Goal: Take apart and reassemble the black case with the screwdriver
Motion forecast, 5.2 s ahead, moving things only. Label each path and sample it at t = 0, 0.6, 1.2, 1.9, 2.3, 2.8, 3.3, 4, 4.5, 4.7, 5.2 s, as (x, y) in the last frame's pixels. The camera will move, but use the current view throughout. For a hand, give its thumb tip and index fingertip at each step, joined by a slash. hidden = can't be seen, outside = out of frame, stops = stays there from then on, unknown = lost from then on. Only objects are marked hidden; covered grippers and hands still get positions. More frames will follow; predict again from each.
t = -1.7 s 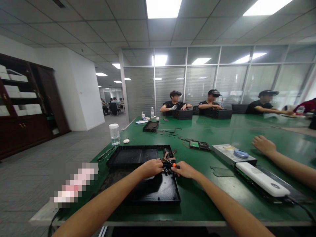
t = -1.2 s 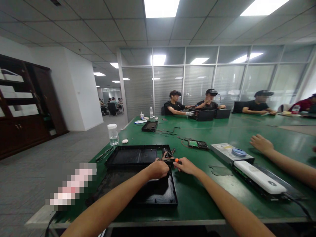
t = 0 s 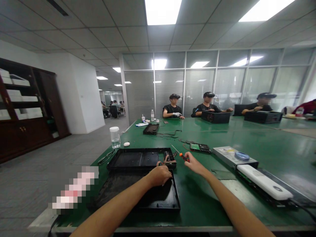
orange and black screwdriver: (181, 155) (182, 163) (181, 164) (181, 165) (176, 164) (173, 163) (191, 148) (183, 184) (186, 211) (175, 181) (188, 164)
black case half with ribbon cable: (142, 159) (142, 159) (142, 159) (142, 159) (142, 159) (142, 159) (142, 159) (140, 159) (142, 158) (143, 155) (142, 192)
black case half with small yellow board: (137, 190) (137, 190) (137, 190) (137, 190) (137, 190) (137, 190) (137, 190) (137, 190) (141, 191) (144, 175) (149, 157)
left hand: (169, 178)/(170, 180) (172, 178)/(173, 174) (172, 178)/(173, 174) (172, 179)/(173, 176) (172, 179)/(172, 176) (171, 179)/(171, 176) (170, 177)/(172, 175) (160, 162)/(161, 154) (148, 167)/(150, 162) (150, 166)/(153, 161) (144, 221)/(146, 219)
right hand: (184, 162)/(184, 159) (188, 153)/(188, 156) (186, 156)/(186, 158) (183, 159)/(184, 160) (176, 160)/(179, 159) (170, 153)/(178, 156) (198, 149)/(197, 154) (179, 187)/(178, 187) (190, 211)/(187, 211) (177, 185)/(174, 181) (190, 164)/(189, 160)

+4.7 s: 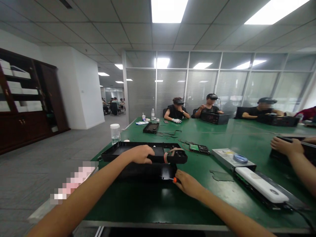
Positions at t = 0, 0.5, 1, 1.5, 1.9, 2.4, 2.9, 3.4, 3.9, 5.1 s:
orange and black screwdriver: (175, 180) (188, 164) (180, 165) (180, 170) (181, 168) (186, 162) (184, 163) (180, 159) (172, 166) (161, 163)
black case half with ribbon cable: (144, 153) (141, 189) (140, 182) (139, 184) stops
black case half with small yellow board: (143, 173) (149, 155) stops
left hand: (152, 164)/(154, 159) (145, 217)/(146, 215) (151, 163)/(152, 159) (151, 171)/(152, 171) (157, 163)/(158, 163) (172, 171)/(173, 171) (169, 172)/(173, 173) (165, 173)/(167, 173) (162, 174)/(164, 174) (158, 173)/(161, 174)
right hand: (177, 184)/(174, 180) (190, 164)/(188, 160) (178, 167)/(182, 173) (179, 173)/(184, 179) (179, 170)/(183, 176) (182, 162)/(185, 169) (180, 165)/(183, 168) (187, 154)/(186, 155) (177, 161)/(178, 162) (161, 156)/(167, 157)

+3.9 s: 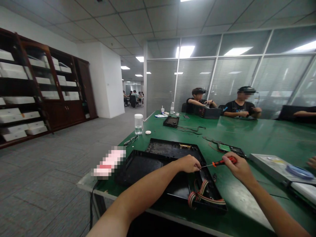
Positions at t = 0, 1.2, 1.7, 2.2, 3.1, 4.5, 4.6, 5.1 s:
orange and black screwdriver: (215, 164) (201, 158) (204, 158) (208, 159) (227, 200) (229, 163) (232, 160) (226, 160)
black case half with ribbon cable: (165, 177) (165, 177) (165, 177) (165, 177) (170, 175) (173, 150) stops
black case half with small yellow board: (174, 151) (174, 151) (174, 151) (174, 151) (178, 150) (174, 179) stops
left hand: (199, 171)/(201, 171) (194, 169)/(196, 170) (194, 168)/(197, 169) (196, 168)/(199, 169) (188, 158)/(179, 157) (179, 203)/(181, 198) (178, 205)/(180, 198) (218, 177)/(220, 178)
right hand: (223, 159)/(224, 161) (202, 150)/(208, 152) (205, 151)/(210, 153) (213, 154)/(215, 155) (233, 203)/(230, 201) (234, 166)/(227, 159) (235, 164)/(230, 160) (227, 163)/(228, 166)

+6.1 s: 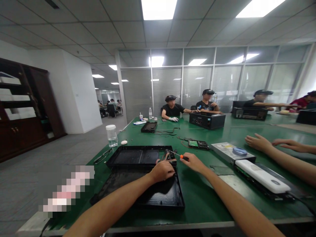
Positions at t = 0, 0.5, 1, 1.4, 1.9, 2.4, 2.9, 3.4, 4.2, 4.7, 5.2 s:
orange and black screwdriver: (182, 157) (181, 155) (182, 154) (183, 154) (189, 156) (187, 162) (187, 162) (183, 162) (182, 164) stops
right hand: (181, 159)/(184, 162) (181, 159)/(181, 158) (182, 158)/(181, 156) (184, 158)/(184, 156) (194, 146)/(193, 148) (191, 151)/(191, 154) (191, 151)/(191, 154) (188, 153)/(188, 155) (185, 156)/(187, 158) (183, 159)/(184, 160) (182, 160)/(184, 161)

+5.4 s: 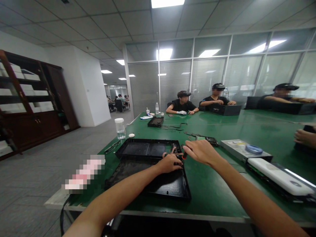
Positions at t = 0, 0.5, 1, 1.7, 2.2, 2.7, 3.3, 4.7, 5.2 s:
orange and black screwdriver: (184, 157) (187, 157) (190, 178) (196, 215) (194, 199) (201, 168) (206, 148) (184, 154) (191, 149)
black case half with ribbon cable: (149, 149) (149, 149) (149, 149) (149, 149) (148, 147) (147, 165) (149, 170) (143, 175) (142, 176)
black case half with small yellow board: (148, 179) (148, 179) (148, 179) (148, 180) (150, 174) (155, 144) (162, 146) stops
left hand: (182, 169)/(183, 167) (181, 169)/(183, 167) (182, 168)/(184, 171) (158, 156)/(158, 148) (155, 154)/(155, 152) (151, 182)/(149, 180) (156, 156)/(157, 147) (170, 160)/(172, 160) (174, 163)/(177, 164)

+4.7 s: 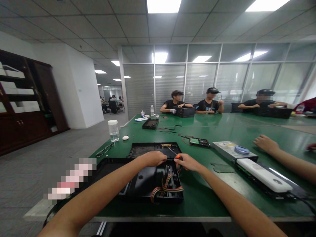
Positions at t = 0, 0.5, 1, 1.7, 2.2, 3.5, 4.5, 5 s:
orange and black screwdriver: (178, 157) (184, 152) (185, 140) (181, 155) (177, 157) (171, 155) (189, 157) (184, 213)
left hand: (164, 163)/(165, 163) (167, 166)/(170, 167) (167, 168)/(169, 167) (167, 168)/(168, 167) (166, 168)/(169, 168) (166, 168)/(168, 168) (163, 162)/(163, 162) (156, 160)/(154, 157)
right hand: (175, 161)/(176, 163) (180, 154)/(182, 160) (193, 144)/(192, 139) (188, 148)/(187, 147) (182, 151)/(181, 150) (169, 145)/(172, 147) (180, 160)/(183, 162) (185, 207)/(184, 203)

